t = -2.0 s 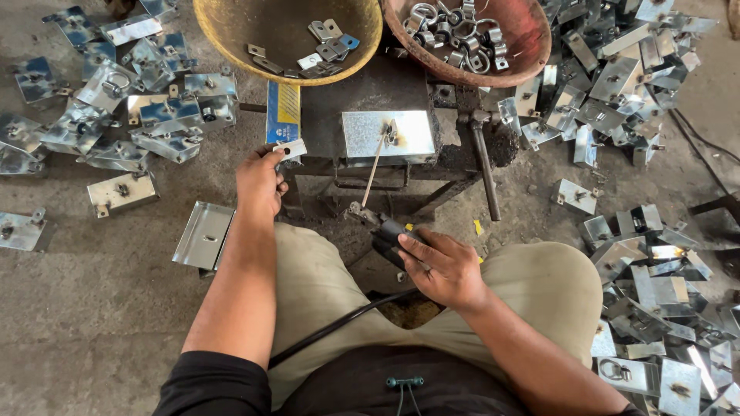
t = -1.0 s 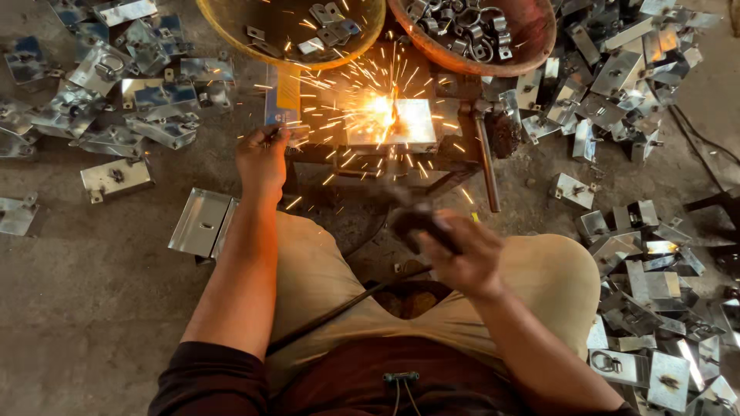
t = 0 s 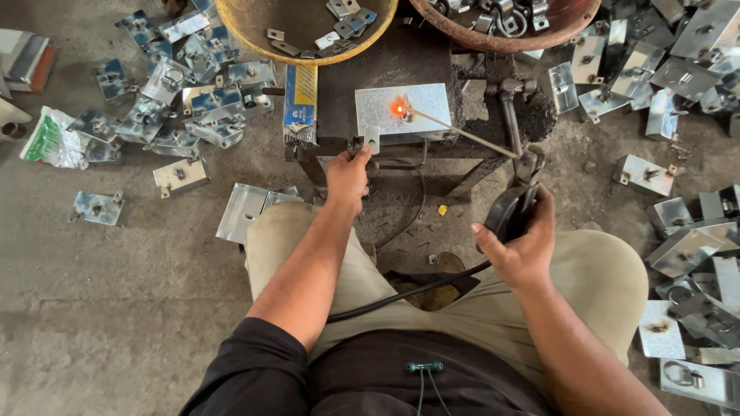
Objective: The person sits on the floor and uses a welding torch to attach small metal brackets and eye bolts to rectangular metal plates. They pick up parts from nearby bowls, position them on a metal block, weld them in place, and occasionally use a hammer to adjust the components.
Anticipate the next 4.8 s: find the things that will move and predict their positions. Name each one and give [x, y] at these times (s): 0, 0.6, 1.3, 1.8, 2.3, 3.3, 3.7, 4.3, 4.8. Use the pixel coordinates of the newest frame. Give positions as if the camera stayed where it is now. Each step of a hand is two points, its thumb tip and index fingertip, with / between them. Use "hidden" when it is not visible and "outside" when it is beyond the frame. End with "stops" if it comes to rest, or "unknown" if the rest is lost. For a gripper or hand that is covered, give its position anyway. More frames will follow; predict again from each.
black welding electrode holder with rod: [512, 206] [492, 213] [485, 212] [490, 209] [489, 207] [484, 207] [481, 208] [413, 233] [340, 246]
left hand: [366, 149]/[368, 157] [367, 146]/[367, 159] [369, 148]/[369, 159] [369, 146]/[370, 151] [371, 143]/[373, 149] [371, 138]/[370, 151] [368, 141]/[369, 151] [428, 219]/[413, 220] [435, 233]/[422, 229]
right hand: [476, 226]/[521, 188] [458, 230]/[495, 199] [455, 230]/[484, 203] [460, 230]/[486, 197] [457, 227]/[485, 200] [454, 230]/[483, 198] [450, 232]/[479, 200] [426, 259]/[437, 227] [354, 264]/[350, 242]

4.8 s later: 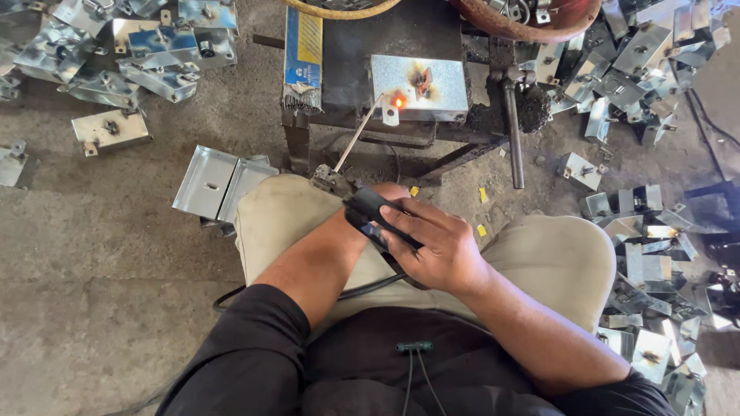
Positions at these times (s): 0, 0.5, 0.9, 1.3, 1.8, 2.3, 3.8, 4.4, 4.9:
black welding electrode holder with rod: [372, 215] [360, 209] [358, 210] [357, 209] [356, 209] [356, 210] [565, 172] [553, 177] [541, 157]
rectangular metal plate with centre weld: [419, 86] [419, 86] [419, 86] [419, 86] [419, 86] [419, 86] [381, 81] [403, 88] [410, 80]
small metal tab with hole: [391, 114] [391, 114] [391, 114] [391, 114] [391, 114] [391, 114] [354, 111] [454, 66] [452, 46]
left hand: [418, 212]/[403, 208] [428, 193]/[414, 189] [414, 213]/[403, 208] [413, 219]/[402, 213] [412, 218]/[403, 212] [409, 218]/[401, 212] [432, 116]/[442, 80] [378, 142]/[370, 81] [350, 111]/[331, 95]
right hand: [385, 235]/[386, 211] [370, 227]/[370, 204] [369, 228]/[368, 206] [371, 229]/[368, 207] [370, 231]/[366, 205] [370, 231]/[368, 205] [604, 175]/[562, 169] [587, 170]/[552, 169] [561, 150]/[538, 156]

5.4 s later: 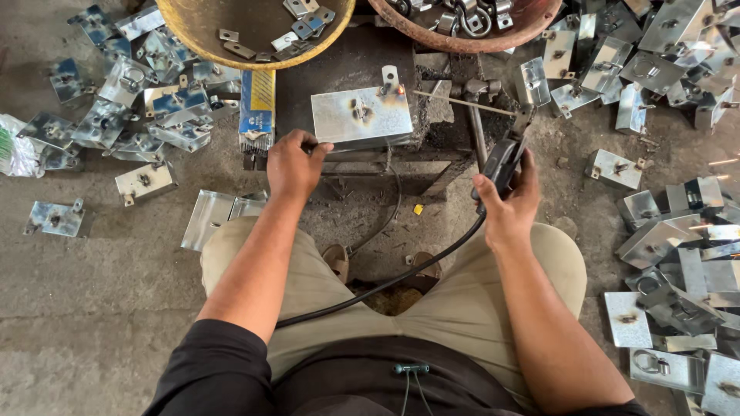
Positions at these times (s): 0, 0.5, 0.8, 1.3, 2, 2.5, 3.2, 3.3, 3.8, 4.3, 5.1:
black welding electrode holder with rod: [503, 164] [499, 167] [495, 163] [492, 170] [462, 180] [440, 196] [438, 197] [439, 197] [444, 186] stops
small metal tab with hole: hidden [326, 189] [338, 186] [343, 181] [322, 145] [331, 143] [331, 142] [330, 142] hidden hidden hidden
left hand: [331, 146]/[314, 147] [329, 192]/[333, 178] [341, 189]/[341, 171] [339, 184]/[339, 175] [320, 153]/[323, 156] [326, 152]/[330, 158] [326, 150]/[328, 157] [326, 150]/[328, 156] [326, 143]/[329, 148] [330, 148]/[330, 149] [332, 147]/[332, 152]
right hand: [477, 179]/[521, 148] [477, 179]/[514, 149] [474, 179]/[511, 146] [472, 182]/[508, 149] [438, 207]/[481, 156] [411, 230]/[454, 173] [411, 231]/[453, 174] [411, 230]/[453, 174] [411, 218]/[448, 167] [414, 223]/[452, 169] [419, 223]/[451, 168]

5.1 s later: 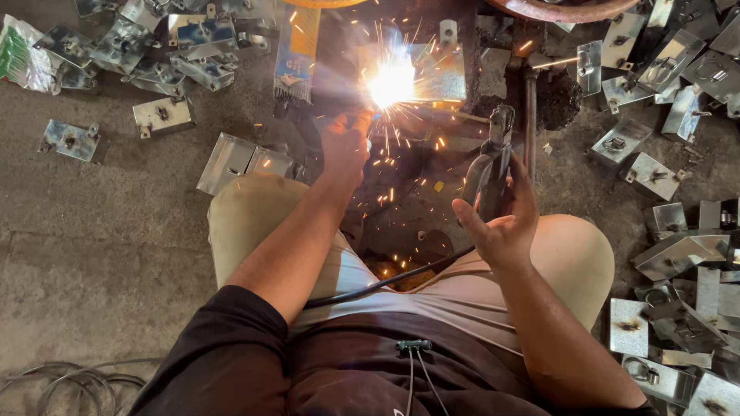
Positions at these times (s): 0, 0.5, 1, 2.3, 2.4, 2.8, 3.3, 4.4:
black welding electrode holder with rod: [489, 173] [488, 172] [506, 169] [285, 213] [284, 212] [280, 210] [281, 204] [294, 194]
small metal tab with hole: hidden hidden [371, 102] hidden hidden hidden hidden [335, 101]
left hand: [368, 111]/[367, 115] [366, 111]/[366, 115] [366, 111]/[369, 116] [428, 209]/[420, 198] [428, 208]/[422, 197] [429, 208]/[426, 195] [428, 207]/[430, 191] [426, 196]/[437, 174]
right hand: [456, 203]/[499, 151] [457, 201]/[500, 149] [487, 191]/[526, 147] [333, 233]/[329, 212] [331, 232]/[328, 211] [335, 230]/[326, 208] [338, 223]/[331, 200] [366, 201]/[378, 177]

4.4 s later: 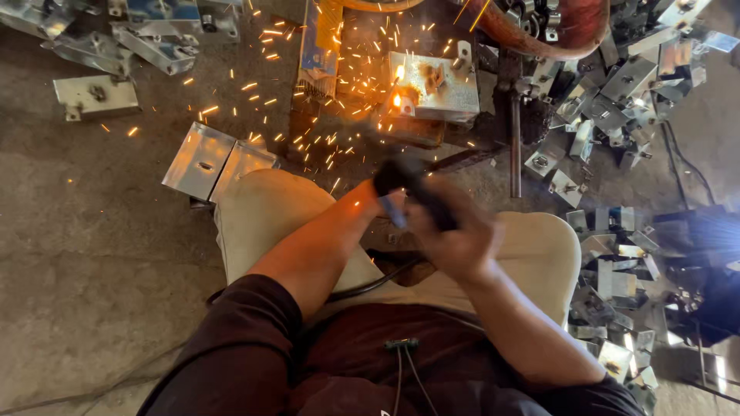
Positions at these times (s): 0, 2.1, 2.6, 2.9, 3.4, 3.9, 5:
black welding electrode holder with rod: [410, 187] hidden hidden hidden [577, 286] stops
rectangular metal plate with slot: [243, 168] [243, 168] [206, 183] [216, 164] [389, 123] [434, 134] [421, 89]
left hand: [411, 205]/[419, 184] [199, 185]/[187, 181] [225, 208]/[226, 210] [188, 154]/[190, 160] [328, 134]/[321, 126] [373, 117]/[372, 108] [506, 61]/[510, 41]
right hand: [426, 201]/[441, 179] [547, 222]/[553, 227] [518, 196]/[525, 193] [510, 186]/[517, 178] [454, 160]/[454, 153] [434, 174]/[433, 163] [432, 155]/[425, 161]

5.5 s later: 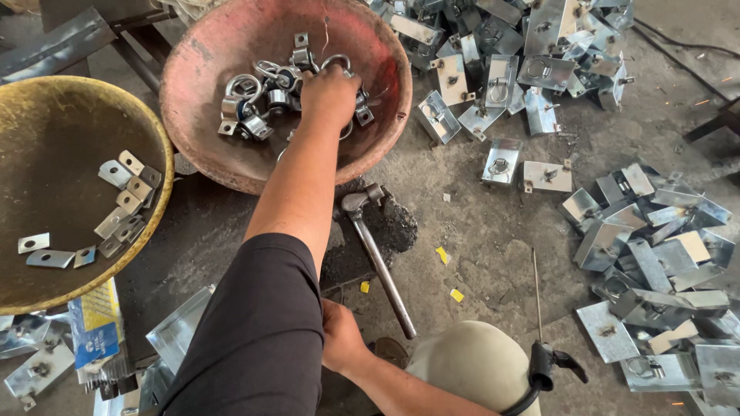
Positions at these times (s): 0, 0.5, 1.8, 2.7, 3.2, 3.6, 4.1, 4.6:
metal ring with bracket: hidden hidden [267, 167] outside [311, 344] [348, 347] [359, 342] [348, 337]
left hand: [348, 89]/[354, 86] [350, 102]/[365, 95] [265, 167]/[254, 153] outside [327, 399]/[266, 337] [325, 400]/[321, 392] [348, 388]/[335, 384] [329, 360]/[323, 351]
right hand: [293, 326]/[294, 314] [297, 330]/[296, 314] [305, 320]/[308, 315] [308, 329]/[304, 315] [329, 302]/[325, 315] [355, 291]/[344, 295] [359, 305]/[349, 311] [353, 301]/[341, 307]

